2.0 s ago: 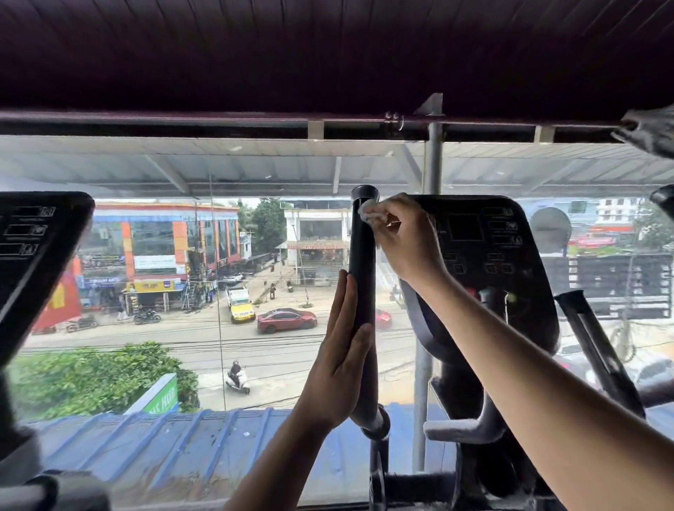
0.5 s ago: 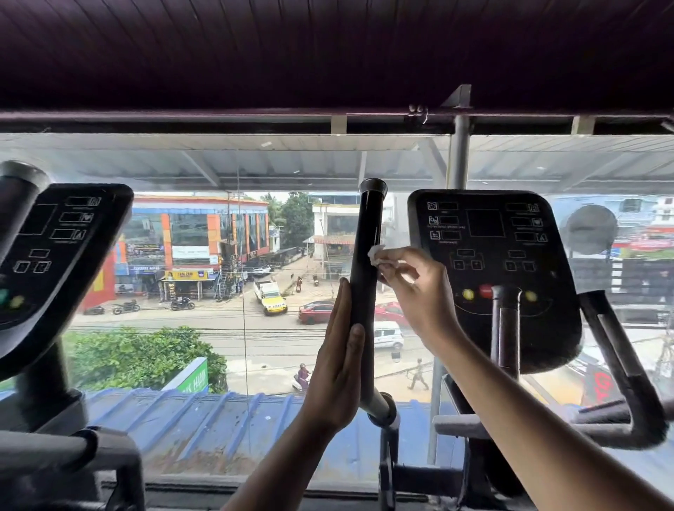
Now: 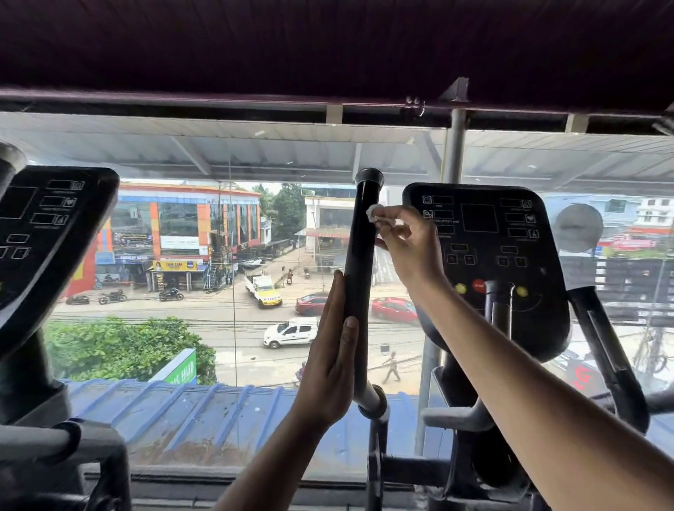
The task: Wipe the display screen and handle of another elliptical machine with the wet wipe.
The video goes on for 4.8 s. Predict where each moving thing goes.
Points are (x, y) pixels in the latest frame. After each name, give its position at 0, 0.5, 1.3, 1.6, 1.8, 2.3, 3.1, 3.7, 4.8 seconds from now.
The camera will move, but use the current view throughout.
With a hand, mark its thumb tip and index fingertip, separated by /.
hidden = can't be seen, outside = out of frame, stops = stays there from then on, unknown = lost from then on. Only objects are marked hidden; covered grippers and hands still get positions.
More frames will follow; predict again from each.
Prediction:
white wet wipe: (374, 213) (362, 180) (343, 195) (348, 231) (346, 252) (351, 243) (343, 250) (362, 262) (322, 261)
left hand: (348, 320)/(339, 279) (352, 321)/(339, 279) (353, 328)/(337, 281) (352, 331)/(337, 282) (347, 338)/(333, 290) (318, 288)/(323, 256) (373, 201)/(385, 188) stops
right hand: (375, 224)/(367, 215) (364, 185)/(356, 176) (345, 195)/(346, 199) (344, 227)/(348, 233) (345, 253)/(344, 262) (361, 250)/(348, 250) (354, 263)/(340, 261) (369, 281)/(355, 273) (348, 265)/(337, 273)

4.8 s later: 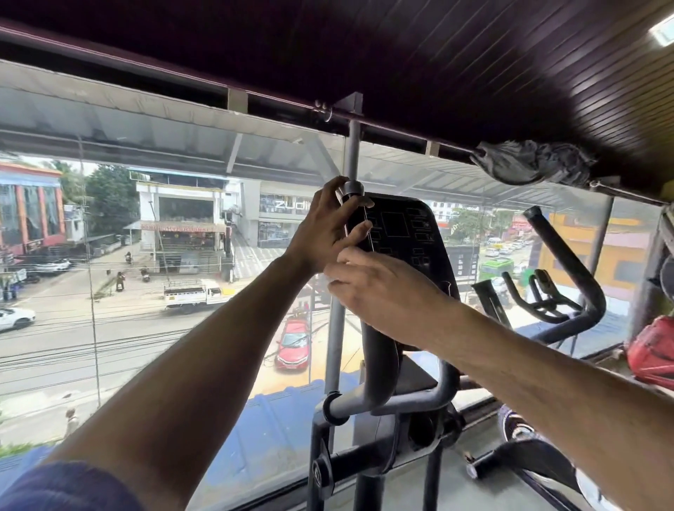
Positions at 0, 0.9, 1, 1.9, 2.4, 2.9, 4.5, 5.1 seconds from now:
white wet wipe: (327, 282) (361, 308) (383, 344) (381, 389) (392, 403) (368, 398) hidden (302, 372)
right hand: (360, 285)/(349, 295) (366, 355)/(352, 369) (370, 396)/(352, 407) (399, 396)/(386, 380) (398, 418)/(399, 391) (379, 413)/(367, 403) unknown

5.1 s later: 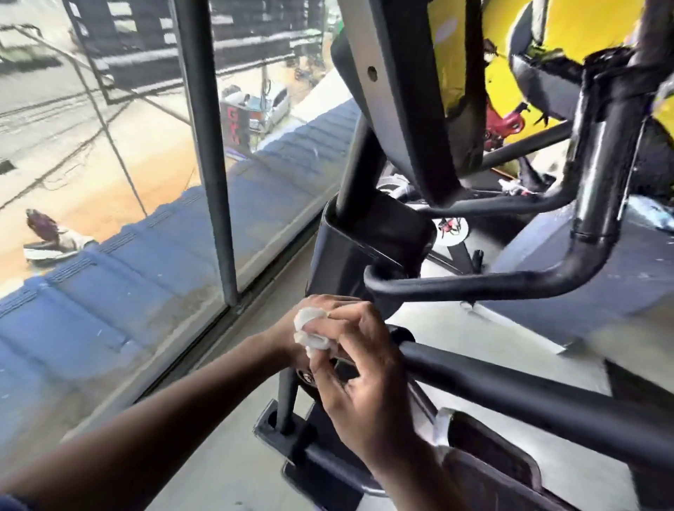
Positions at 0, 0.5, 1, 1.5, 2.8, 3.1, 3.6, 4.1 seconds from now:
white wet wipe: (311, 329) (397, 343) (433, 366) (549, 411) (425, 340) (438, 343) (458, 347) (393, 335)
right hand: (323, 339)/(315, 327) (399, 352)/(398, 336) (425, 381)/(442, 359) (536, 435)/(555, 404) (453, 360)/(443, 340) (504, 355)/(490, 351) (495, 354)/(463, 355) (410, 343)/(414, 328)

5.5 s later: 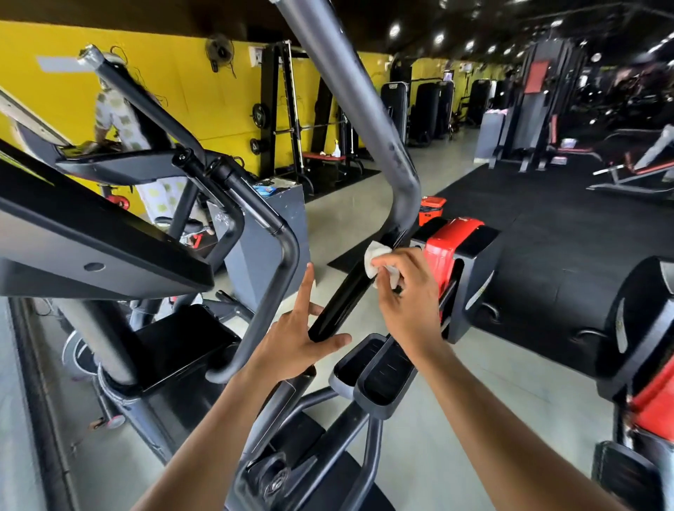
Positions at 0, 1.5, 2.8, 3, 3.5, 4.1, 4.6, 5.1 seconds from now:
white wet wipe: (379, 261) (341, 330) (411, 190) (404, 213) (390, 209) (376, 226) (412, 213) (404, 191)
left hand: (353, 338)/(309, 265) (316, 402)/(258, 327) (359, 334)/(322, 260) (358, 335)/(322, 261) (352, 356)/(319, 283) (343, 359)/(302, 288) (385, 302)/(349, 233) (383, 302)/(354, 239)
right hand: (385, 270)/(379, 265) (325, 347)/(319, 328) (418, 196)/(413, 187) (412, 230)/(403, 214) (407, 245)/(380, 222) (413, 242)/(385, 220) (422, 216)/(412, 202) (403, 195)/(407, 170)

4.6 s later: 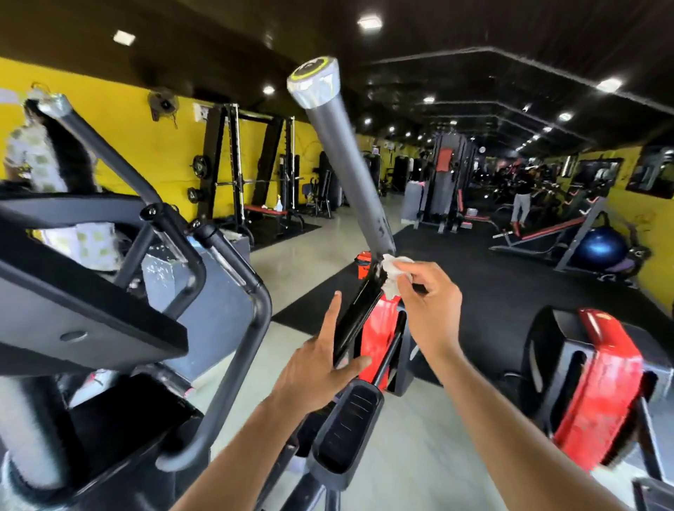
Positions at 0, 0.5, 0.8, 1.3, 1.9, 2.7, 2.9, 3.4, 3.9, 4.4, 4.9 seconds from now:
white wet wipe: (394, 274) (387, 255) (387, 254) (392, 252) (390, 232) (382, 244) (383, 247) (308, 109) (361, 226) (356, 207) hidden
left hand: (372, 358)/(335, 292) (369, 358)/(341, 298) (367, 356)/(348, 301) (356, 345)/(346, 302) (357, 347)/(349, 302) (358, 348)/(348, 304) (360, 349)/(349, 303) (359, 351)/(350, 306) (358, 353)/(349, 307) (355, 352)/(346, 307) (352, 349)/(342, 305)
right hand: (402, 277)/(394, 265) (387, 259)/(389, 238) (393, 252)/(393, 235) (396, 252)/(393, 242) (395, 230)/(389, 212) (392, 246)/(392, 228) (391, 246)/(390, 232) (330, 100)/(338, 96) (378, 233)/(375, 226) (368, 196)/(357, 199) (335, 119)/(340, 133)

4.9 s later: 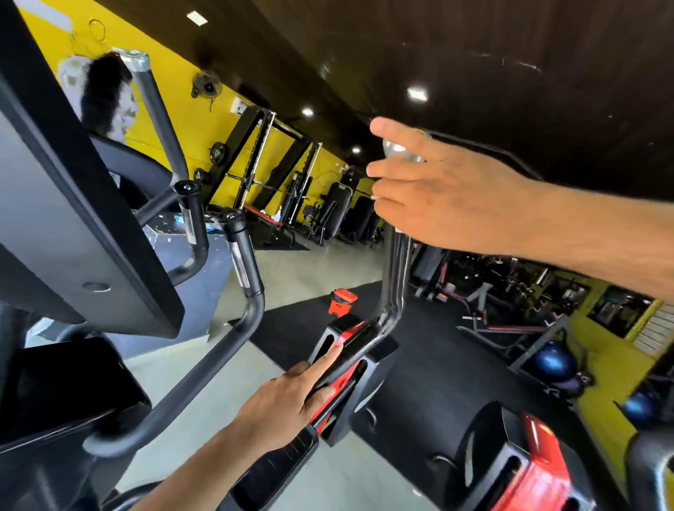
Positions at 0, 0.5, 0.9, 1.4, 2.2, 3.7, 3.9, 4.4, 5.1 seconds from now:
white wet wipe: hidden hidden hidden (436, 255) (372, 309) (408, 343) (402, 367) (445, 457) (474, 470)
left hand: (336, 387)/(341, 341) (335, 388)/(340, 341) (335, 388)/(341, 343) (337, 391)/(343, 345) (338, 387)/(344, 342) (366, 456)/(376, 425) (371, 459)/(375, 434) (413, 476)/(406, 469) (459, 457)/(458, 454)
right hand: (409, 180)/(404, 191) (396, 291)/(399, 307) (381, 315)/(379, 329) (444, 254)/(429, 245) (383, 299)/(376, 305) (413, 351)/(403, 339) (412, 368)/(406, 361) (446, 456)/(453, 451) (475, 473)/(481, 461)

